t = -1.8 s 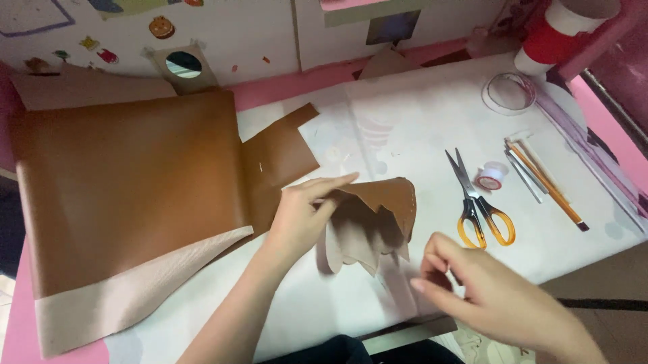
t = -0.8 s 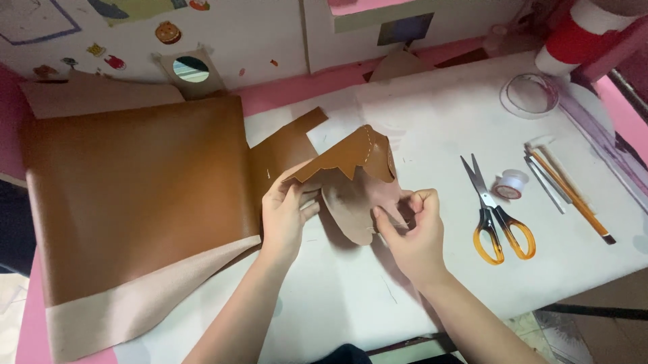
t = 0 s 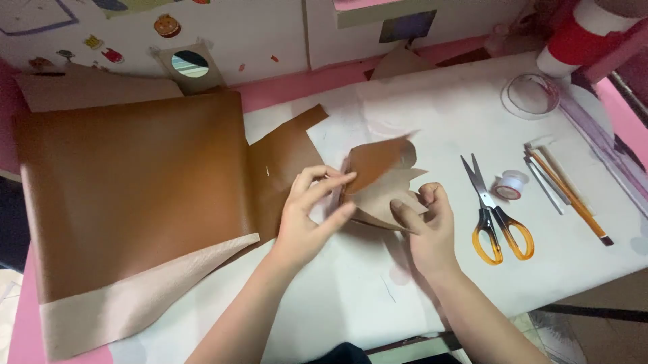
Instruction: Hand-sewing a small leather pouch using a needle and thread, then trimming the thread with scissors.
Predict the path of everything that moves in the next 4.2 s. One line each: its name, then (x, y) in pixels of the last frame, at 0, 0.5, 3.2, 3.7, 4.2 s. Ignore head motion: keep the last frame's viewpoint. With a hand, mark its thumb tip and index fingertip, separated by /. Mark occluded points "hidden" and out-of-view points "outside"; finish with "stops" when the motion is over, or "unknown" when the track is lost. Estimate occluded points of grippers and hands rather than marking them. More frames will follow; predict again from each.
small brown leather pouch: (379, 184) (379, 192) (336, 140) (360, 155) (360, 155)
needle with white thread: hidden hidden (536, 43) (476, 96) (416, 149)
left hand: (355, 206)/(353, 175) (358, 206)/(357, 182) (309, 192)/(320, 185) (413, 211)/(434, 191) (392, 163)/(399, 181)
right hand: (395, 204)/(427, 203) (394, 203)/(405, 197) outside (402, 237)/(424, 205) (451, 143)/(426, 153)

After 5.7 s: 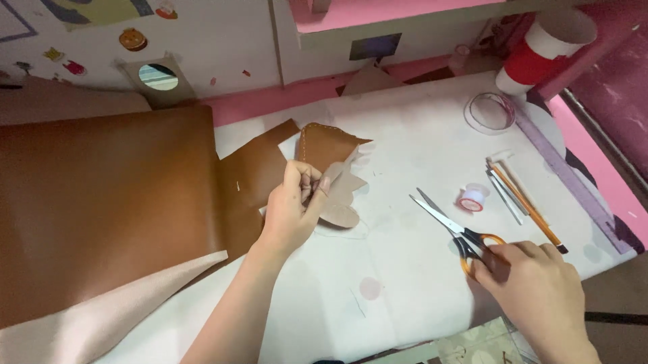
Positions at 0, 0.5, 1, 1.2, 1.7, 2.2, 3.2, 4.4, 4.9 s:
orange and black handled scissors: (462, 235) (453, 245) (431, 226) (415, 227) (415, 226) (439, 249) (414, 221) (431, 209) (431, 209)
needle with white thread: (330, 231) (323, 234) (319, 232) (319, 232) (319, 233) (318, 234) (317, 234) (281, 235) (240, 239)
left hand: (325, 184)/(311, 188) (323, 182)/(308, 187) (323, 182)/(309, 186) (321, 182)/(309, 185) (321, 181)/(306, 184) (319, 180)/(302, 183) (318, 179)/(300, 183) (271, 225)/(266, 224) (341, 197)/(344, 185)
right hand: (477, 265)/(495, 249) (462, 275)/(471, 269) (444, 251)/(462, 241) (433, 250)/(451, 237) (424, 250)/(459, 236) (451, 291)/(486, 264) (427, 245)/(462, 225) (362, 213)/(362, 209) (352, 212)/(358, 207)

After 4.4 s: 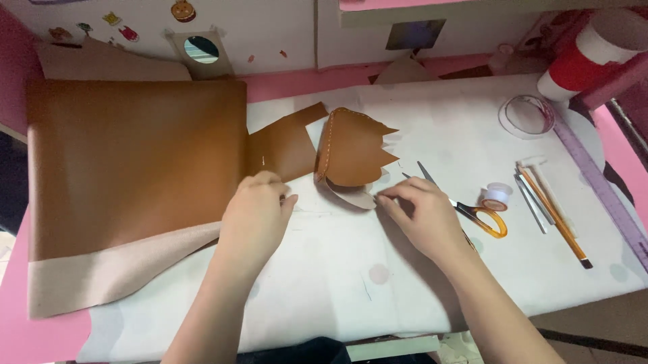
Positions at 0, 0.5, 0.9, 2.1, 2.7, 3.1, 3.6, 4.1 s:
small brown leather pouch: (354, 157) (353, 150) (338, 153) (350, 154) stops
needle with white thread: (298, 211) (260, 209) stops
left hand: (289, 199)/(286, 198) (360, 180)/(365, 169) (329, 173)/(324, 142) (361, 192)/(363, 191) stops
right hand: (379, 198)/(380, 196) (369, 199)/(376, 194) (371, 198)/(375, 194) (395, 171)/(388, 175) (376, 185)/(375, 187) stops

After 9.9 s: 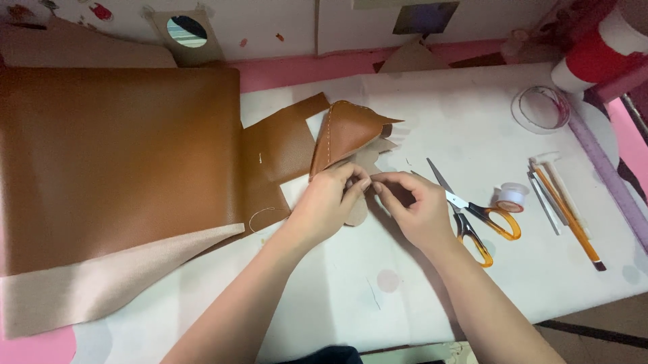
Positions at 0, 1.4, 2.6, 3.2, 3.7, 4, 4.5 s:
left hand: (364, 185)/(366, 185) (363, 189)/(365, 187) (364, 200)/(366, 190) (361, 192)/(364, 191) (360, 196)/(364, 190) stops
right hand: (375, 182)/(374, 178) (372, 191)/(374, 189) (373, 187)/(375, 185) (375, 185)/(376, 185) (379, 181)/(374, 180) (370, 191)/(364, 185) (359, 201)/(361, 191)

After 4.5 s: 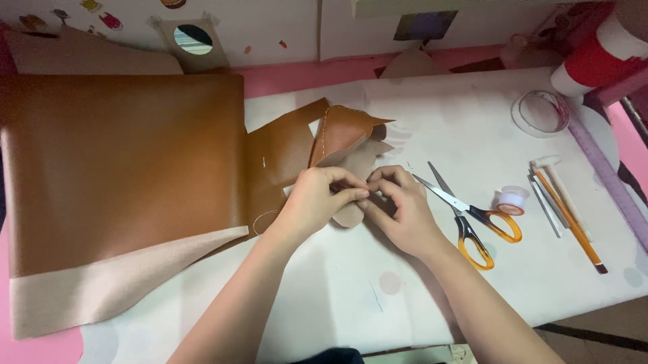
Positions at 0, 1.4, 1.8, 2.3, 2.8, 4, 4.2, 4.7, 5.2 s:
left hand: (367, 199)/(368, 192) (355, 194)/(361, 192) (355, 195)/(358, 194) (358, 195)/(359, 194) (361, 190)/(363, 189) (366, 195)/(367, 189) (364, 193)/(362, 188) (362, 192)/(361, 185) (353, 191)/(355, 186)
right hand: (360, 204)/(363, 195) (366, 199)/(368, 195) (366, 197)/(369, 195) (365, 196)/(370, 195) (375, 186)/(374, 185) (379, 183)/(381, 168) (372, 190)/(365, 175) (358, 197)/(357, 190) (358, 196)/(359, 193)

